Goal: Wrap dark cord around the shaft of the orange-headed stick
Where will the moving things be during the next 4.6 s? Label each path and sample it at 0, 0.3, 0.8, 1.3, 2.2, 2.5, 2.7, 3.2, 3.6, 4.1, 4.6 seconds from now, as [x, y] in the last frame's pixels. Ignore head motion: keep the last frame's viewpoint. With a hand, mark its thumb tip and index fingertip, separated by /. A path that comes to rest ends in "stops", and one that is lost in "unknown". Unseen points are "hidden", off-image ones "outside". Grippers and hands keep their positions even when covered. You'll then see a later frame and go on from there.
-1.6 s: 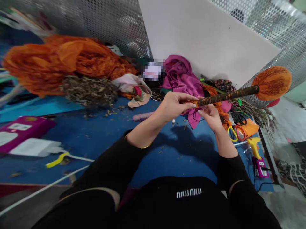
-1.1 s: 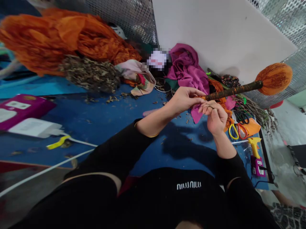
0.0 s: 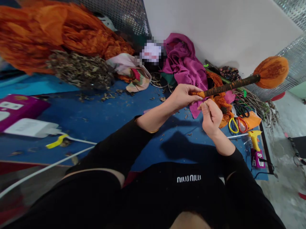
orange-headed stick with pink handle: [216, 91] [217, 85] [216, 87] [208, 99] [205, 103] [202, 102] [193, 91] [207, 91] [221, 87] [219, 87] [218, 87]
thin dark cord: [204, 101] [199, 103] [209, 100] [214, 102] [213, 107] [218, 96] [239, 92] [234, 99] [203, 98] [209, 100] [208, 99]
left hand: [203, 100]/[205, 95] [201, 95]/[203, 93] [200, 96]/[204, 94] [202, 102]/[202, 99] [200, 105]/[206, 101] [198, 102]/[203, 98] [187, 91]/[192, 88] [189, 93]/[194, 90] [200, 95]/[203, 91] [203, 96]/[205, 91] [201, 96]/[202, 92]
right hand: [202, 105]/[198, 112] [197, 109]/[193, 114] [212, 103]/[205, 107] [219, 94]/[211, 100] [213, 90]/[207, 97] [226, 86]/[219, 94] [250, 91]/[247, 97] [236, 95]/[235, 95] [199, 96]/[199, 99] [214, 99]/[208, 108] [213, 97]/[209, 108]

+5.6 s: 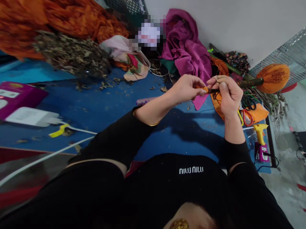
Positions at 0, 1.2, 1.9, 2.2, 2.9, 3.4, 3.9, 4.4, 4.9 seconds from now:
orange-headed stick with pink handle: [213, 90] [209, 95] [192, 77] [198, 83] [222, 73] [222, 77] [220, 85] [217, 87] [214, 84]
thin dark cord: [215, 89] [216, 92] [258, 87] [256, 84] [206, 86] [212, 87] [209, 89] [212, 92] [215, 90]
left hand: [205, 94]/[206, 92] [205, 96]/[209, 93] [189, 76]/[194, 72] [190, 82]/[195, 78] [203, 81]/[206, 74] [204, 86]/[206, 78] [206, 89]/[205, 87] [205, 90]/[205, 81] [203, 87]/[206, 82]
right hand: [222, 82]/[213, 89] [215, 77]/[210, 87] [272, 84]/[265, 90] [273, 84]/[263, 89] [202, 87]/[205, 86] [219, 85]/[211, 96] [213, 86]/[207, 99] [217, 84]/[212, 97] [221, 89]/[212, 98]

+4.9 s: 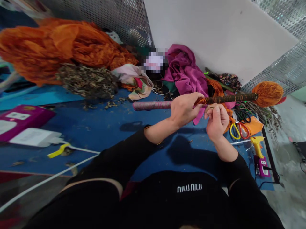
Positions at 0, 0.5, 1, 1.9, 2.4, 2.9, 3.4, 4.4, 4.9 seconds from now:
orange-headed stick with pink handle: [209, 101] [210, 104] [208, 108] [205, 106] [192, 92] [208, 100] [216, 88] [213, 96] [209, 103]
thin dark cord: [210, 107] [216, 104] [212, 102] [228, 101] [257, 99] [244, 106] [205, 100] [207, 104] [208, 105]
left hand: [200, 104]/[202, 99] [201, 107]/[205, 101] [202, 110]/[204, 106] [200, 107]/[205, 103] [185, 95]/[189, 91] [191, 102]/[196, 99] [198, 97]/[202, 93] [201, 104]/[204, 100] [201, 107]/[204, 105]
right hand: [216, 106]/[208, 114] [225, 97]/[216, 100] [215, 98]/[211, 106] [237, 96]/[234, 104] [272, 99]/[271, 104] [243, 98]/[249, 102] [203, 101]/[202, 107] [213, 102]/[207, 109] [212, 103]/[205, 106]

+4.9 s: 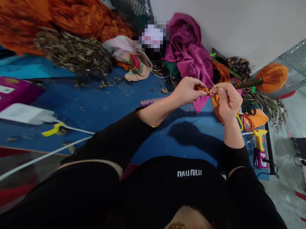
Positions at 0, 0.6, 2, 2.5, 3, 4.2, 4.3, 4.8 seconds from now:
orange-headed stick with pink handle: [214, 90] [211, 96] [203, 92] [193, 78] [222, 85] [226, 75] [225, 75] [228, 81]
thin dark cord: [214, 92] [213, 94] [261, 97] [256, 96] [241, 93] [217, 89] stops
left hand: [205, 95]/[208, 93] [204, 98]/[209, 95] [198, 93]/[205, 90] [187, 79]/[191, 75] [198, 88]/[204, 86] [205, 88]/[206, 77] [205, 89]/[206, 77] [213, 91]/[210, 89]
right hand: [220, 90]/[211, 93] [218, 84]/[211, 91] [278, 93]/[277, 97] [271, 89]/[271, 98] [242, 86]/[243, 90] [233, 77]/[224, 88] [232, 75]/[223, 90] [227, 78]/[219, 81]

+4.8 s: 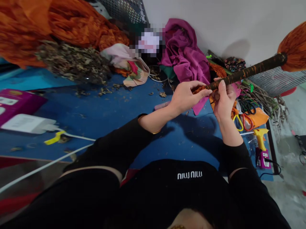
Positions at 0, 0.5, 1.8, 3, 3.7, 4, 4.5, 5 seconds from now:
orange-headed stick with pink handle: [225, 81] [225, 82] [226, 80] [222, 79] [217, 64] [220, 68] [217, 70] [212, 91]
thin dark cord: [214, 91] [213, 93] [214, 91] [209, 91] [223, 79] [210, 85] [206, 88] [210, 90]
left hand: [210, 92]/[207, 90] [206, 96]/[204, 85] [209, 89]/[212, 84] [203, 88]/[205, 85] [200, 82]/[200, 82] [202, 85]/[202, 84] [201, 83]/[201, 82] [203, 94]/[205, 91]
right hand: [223, 79]/[215, 82] [224, 79]/[216, 81] [229, 79]/[221, 87] [207, 91]/[210, 99] [233, 78]/[228, 85] [209, 87]/[210, 81] [206, 91]/[204, 97] [211, 85]/[208, 89]

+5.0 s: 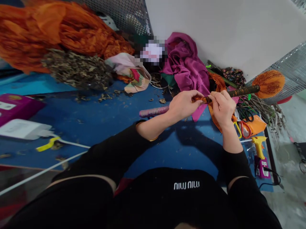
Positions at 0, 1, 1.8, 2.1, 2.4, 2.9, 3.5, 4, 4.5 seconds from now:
orange-headed stick with pink handle: [210, 99] [206, 106] [181, 102] [212, 105] [214, 103] [206, 106] [198, 112] [199, 117] [199, 118]
thin dark cord: [209, 98] [208, 104] [255, 102] [238, 101] [196, 111] [200, 121] [199, 124] [206, 120] [205, 124]
left hand: [202, 102]/[204, 99] [204, 108]/[207, 104] [175, 102]/[181, 96] [187, 109]/[194, 103] [191, 109]/[197, 106] [194, 111]/[198, 106] [194, 113]/[197, 109] [195, 119]/[198, 115] [196, 121]/[197, 117]
right hand: [210, 94]/[207, 97] [207, 97]/[206, 102] [271, 95]/[269, 102] [243, 101]/[243, 99] [192, 114]/[191, 111] [209, 120]/[204, 126] [205, 122]/[201, 125] [213, 116]/[206, 118] [210, 121]/[204, 123]

